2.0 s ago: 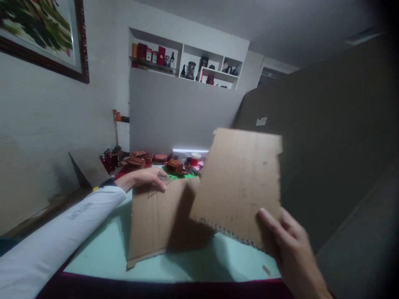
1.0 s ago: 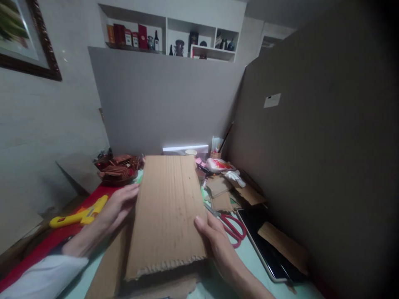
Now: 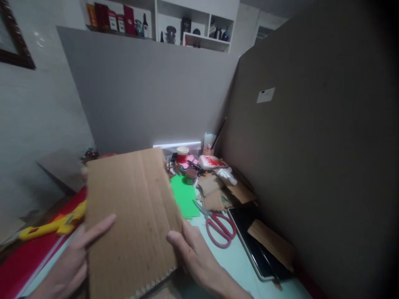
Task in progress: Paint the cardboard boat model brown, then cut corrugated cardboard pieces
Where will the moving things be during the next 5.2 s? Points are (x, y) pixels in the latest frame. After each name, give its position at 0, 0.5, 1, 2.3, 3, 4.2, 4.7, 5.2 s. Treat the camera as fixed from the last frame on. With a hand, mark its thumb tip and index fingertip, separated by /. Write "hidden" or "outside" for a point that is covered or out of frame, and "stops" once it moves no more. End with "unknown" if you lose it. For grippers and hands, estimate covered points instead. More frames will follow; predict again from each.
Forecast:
small corrugated cardboard piece: (131, 220) (137, 224) (138, 229) (125, 217) (94, 196) (107, 205) (110, 208) (120, 196)
red-handled scissors: (213, 223) (213, 223) (210, 220) (190, 210) (179, 229) (174, 238) stops
left hand: (120, 219)/(119, 207) (115, 212)/(117, 202) (126, 221)/(126, 205) (106, 211)/(110, 202) (73, 199)/(74, 191) (90, 203)/(89, 193) (93, 205)/(93, 194) (61, 194)/(95, 186)
right hand: (169, 234)/(161, 230) (176, 225)/(167, 230) (221, 229)/(220, 230) (180, 217)/(182, 203) (167, 251)/(172, 228) (160, 247)/(168, 244) (159, 241)/(174, 255) (161, 235)/(168, 251)

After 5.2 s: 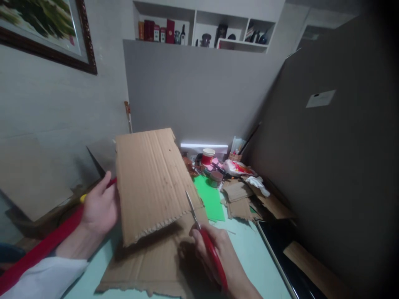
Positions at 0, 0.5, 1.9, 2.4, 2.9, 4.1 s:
small corrugated cardboard piece: (155, 183) (182, 159) hidden (168, 173) (169, 175) (172, 175)
red-handled scissors: (203, 234) (211, 222) (206, 227) (203, 227) (204, 229) (210, 226)
left hand: (115, 172)/(137, 170) (175, 210)/(182, 207) unknown
right hand: (191, 226)/(195, 245) (203, 214)/(198, 227) (192, 220)/(192, 232) (190, 214)/(190, 233) (191, 222)/(193, 231) (198, 218)/(203, 209)

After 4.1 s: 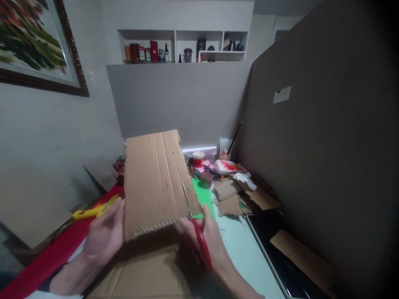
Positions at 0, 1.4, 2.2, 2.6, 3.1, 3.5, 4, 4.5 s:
small corrugated cardboard piece: (158, 181) (153, 192) (152, 193) (153, 196) (130, 179) (146, 188) stops
red-handled scissors: (195, 224) (188, 229) (189, 229) (190, 227) (187, 223) (193, 223) (190, 224) (191, 225)
left hand: (125, 199)/(137, 191) (147, 205)/(142, 195) (147, 205)/(144, 195) (148, 206)/(145, 198) (132, 195)/(127, 190) (142, 204)/(141, 195) (142, 203)/(139, 194) (141, 205)/(138, 192)
right hand: (181, 217)/(189, 210) (170, 238)/(182, 209) (174, 221)/(182, 219) (173, 218)/(185, 208) (172, 226)/(177, 228) (179, 215)/(174, 220) (177, 218)/(185, 245) (178, 219)/(183, 250)

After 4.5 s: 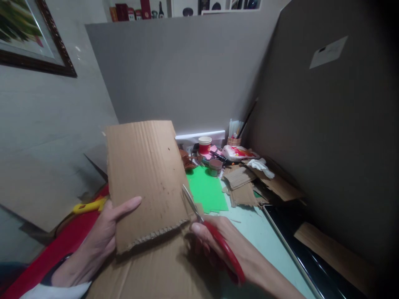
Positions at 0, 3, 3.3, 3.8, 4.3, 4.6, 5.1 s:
small corrugated cardboard piece: (147, 181) hidden (156, 150) (167, 158) (174, 175) (173, 178) (170, 184)
red-handled scissors: (207, 226) (216, 219) (213, 220) (210, 219) (211, 216) (207, 215) (203, 214)
right hand: (192, 221)/(198, 253) (199, 213)/(201, 210) (199, 214)/(205, 216) (197, 210)/(203, 217) (198, 209)/(206, 214) (194, 208)/(203, 211) (193, 204)/(200, 211)

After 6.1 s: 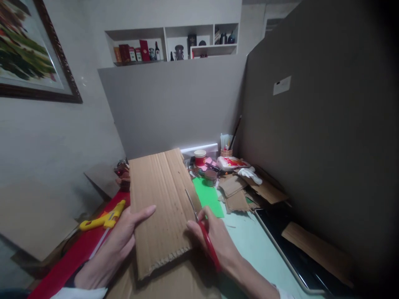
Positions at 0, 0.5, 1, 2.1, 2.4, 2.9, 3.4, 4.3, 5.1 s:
small corrugated cardboard piece: (162, 208) (163, 211) (162, 209) (152, 203) (153, 203) (160, 213) (158, 209) (169, 216) (165, 212)
red-handled scissors: (200, 224) (199, 221) (198, 221) (201, 219) (199, 221) (201, 222) (200, 221) (200, 216) (194, 210)
left hand: (159, 208)/(157, 198) (160, 210)/(154, 198) (159, 209)/(154, 198) (146, 204)/(144, 195) (145, 204)/(145, 196) (153, 208)/(153, 200) (152, 208)/(152, 201) (162, 214)/(162, 205) (159, 210)/(159, 204)
right hand: (188, 221)/(199, 224) (187, 217)/(198, 223) (187, 215)/(197, 224) (186, 215)/(196, 233) (185, 219)/(197, 237) (186, 218)/(198, 233) (186, 220)/(199, 237) (188, 212)/(200, 216) (183, 205)/(193, 211)

